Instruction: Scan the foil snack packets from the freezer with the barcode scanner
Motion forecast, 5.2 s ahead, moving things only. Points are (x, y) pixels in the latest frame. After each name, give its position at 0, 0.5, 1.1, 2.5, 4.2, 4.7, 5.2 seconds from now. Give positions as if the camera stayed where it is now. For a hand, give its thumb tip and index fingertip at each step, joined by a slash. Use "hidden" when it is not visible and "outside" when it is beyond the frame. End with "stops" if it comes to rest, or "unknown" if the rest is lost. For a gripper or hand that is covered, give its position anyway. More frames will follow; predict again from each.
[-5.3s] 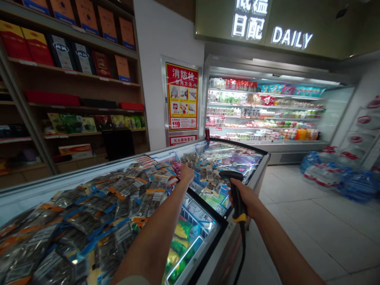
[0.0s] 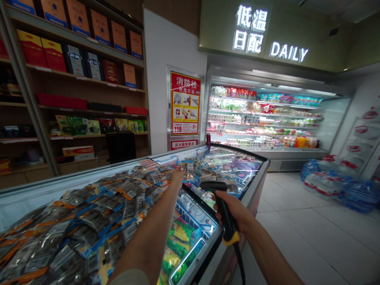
black and yellow barcode scanner: (224, 210) (224, 209) (227, 204) (245, 198) (218, 200) (222, 202) (225, 204)
orange-edged foil snack packet: hidden hidden hidden hidden (172, 174) (186, 169) (192, 169)
right hand: (216, 191)/(214, 199) (216, 192)/(216, 200) (220, 186)/(218, 194) (240, 183)/(237, 189) (214, 184)/(212, 191) (217, 185)/(215, 192) (220, 186)/(217, 194)

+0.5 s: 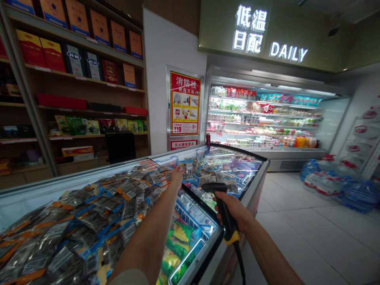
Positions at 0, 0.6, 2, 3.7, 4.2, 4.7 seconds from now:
black and yellow barcode scanner: (224, 210) (226, 205) (244, 198) (217, 200) (221, 202) (225, 204)
orange-edged foil snack packet: hidden hidden hidden (171, 175) (186, 169) (192, 169)
left hand: (185, 169)/(183, 164) (194, 175)/(191, 166) (220, 190)/(206, 173) (178, 180)/(175, 175) (185, 179)/(184, 165) (192, 178)/(191, 164)
right hand: (215, 192)/(215, 201) (220, 187)/(218, 194) (240, 183)/(237, 189) (213, 184)/(212, 191) (217, 185)/(215, 192) (220, 186)/(217, 194)

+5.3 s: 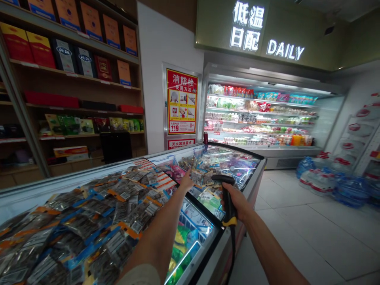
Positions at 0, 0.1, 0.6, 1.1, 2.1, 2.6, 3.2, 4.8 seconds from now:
black and yellow barcode scanner: (227, 198) (228, 198) (223, 198) (214, 205) (216, 216) (226, 204) (229, 198) hidden
foil snack packet: hidden hidden hidden (167, 184) (179, 175) (184, 175) hidden hidden
left hand: (195, 183)/(193, 170) (196, 182)/(194, 170) (185, 179)/(187, 170) (165, 199)/(169, 192) (178, 168)/(175, 162) (182, 170)/(178, 166) (196, 180)/(190, 169) (178, 210)/(169, 198)
right hand: (223, 183)/(221, 190) (223, 183)/(221, 189) (218, 183)/(217, 189) (208, 188)/(206, 195) (208, 197)/(206, 205) (220, 188)/(218, 194) (224, 183)/(223, 189) unknown

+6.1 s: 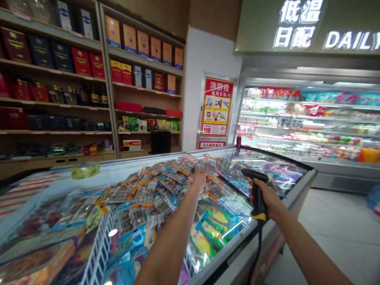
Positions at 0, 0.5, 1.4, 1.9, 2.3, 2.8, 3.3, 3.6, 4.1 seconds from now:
black and yellow barcode scanner: (257, 193) (277, 197) (260, 196) (269, 183) (263, 181) (261, 182) (262, 187) (263, 189) (248, 196)
orange-edged foil snack packet: (207, 167) (229, 172) hidden hidden hidden hidden hidden hidden hidden
blue-edged foil snack packet: hidden hidden hidden hidden hidden hidden (215, 172) (219, 165) (214, 162)
left hand: (208, 170)/(207, 168) (228, 173)/(227, 171) (226, 168)/(226, 168) unknown
right hand: (251, 181)/(251, 185) (273, 184)/(270, 187) (258, 184)/(254, 188) (269, 173)/(266, 176) (264, 173)/(260, 174) (261, 175)/(258, 175) (263, 178)/(259, 179) (265, 182)/(259, 181) (249, 184)/(241, 186)

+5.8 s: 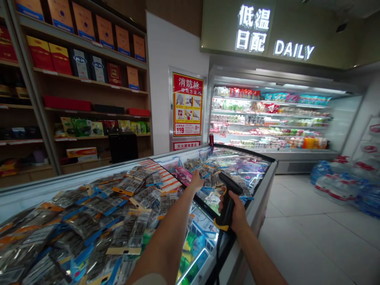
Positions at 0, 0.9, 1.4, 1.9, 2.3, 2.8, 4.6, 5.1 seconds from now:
black and yellow barcode scanner: (227, 201) (228, 203) (228, 204) (229, 204) (229, 207) (220, 211) (229, 205) (223, 210)
orange-edged foil snack packet: hidden hidden hidden (174, 206) (184, 187) (182, 165) hidden hidden
blue-edged foil snack packet: hidden hidden hidden hidden hidden hidden (192, 202) (186, 173)
left hand: (203, 180)/(202, 171) (189, 185)/(191, 179) (190, 207)/(189, 199) (176, 194)/(170, 189) (184, 185)/(180, 177) (177, 167)/(177, 164) (195, 189)/(195, 185) (182, 167)/(179, 164)
right hand: (229, 191)/(224, 190) (230, 192)/(224, 191) (229, 194)/(224, 192) (231, 195)/(225, 194) (230, 196)/(223, 194) (221, 197)/(213, 198) (231, 195)/(225, 193) (224, 197)/(216, 197)

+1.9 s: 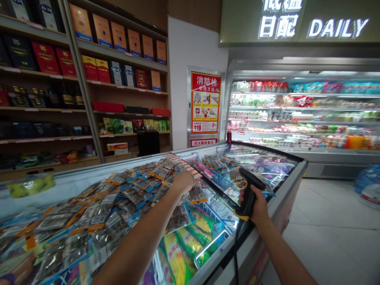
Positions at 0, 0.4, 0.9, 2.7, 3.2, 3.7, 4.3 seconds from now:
black and yellow barcode scanner: (248, 194) (248, 196) (240, 199) (249, 195) (243, 199) (248, 196) (245, 196)
orange-edged foil snack packet: (197, 192) (204, 177) (203, 158) hidden hidden hidden hidden
blue-edged foil snack packet: hidden hidden hidden (213, 191) (206, 165) (220, 178) hidden
left hand: (198, 182)/(192, 178) (204, 175)/(201, 169) (198, 160)/(198, 157) (215, 180)/(214, 177) (203, 160)/(200, 158) (219, 176)/(224, 181) (212, 180)/(210, 173)
right hand: (250, 186)/(245, 185) (249, 187)/(243, 185) (240, 187)/(233, 188) (250, 186)/(245, 185) (244, 187)/(236, 187) (249, 187)/(242, 185) (247, 186)/(239, 185)

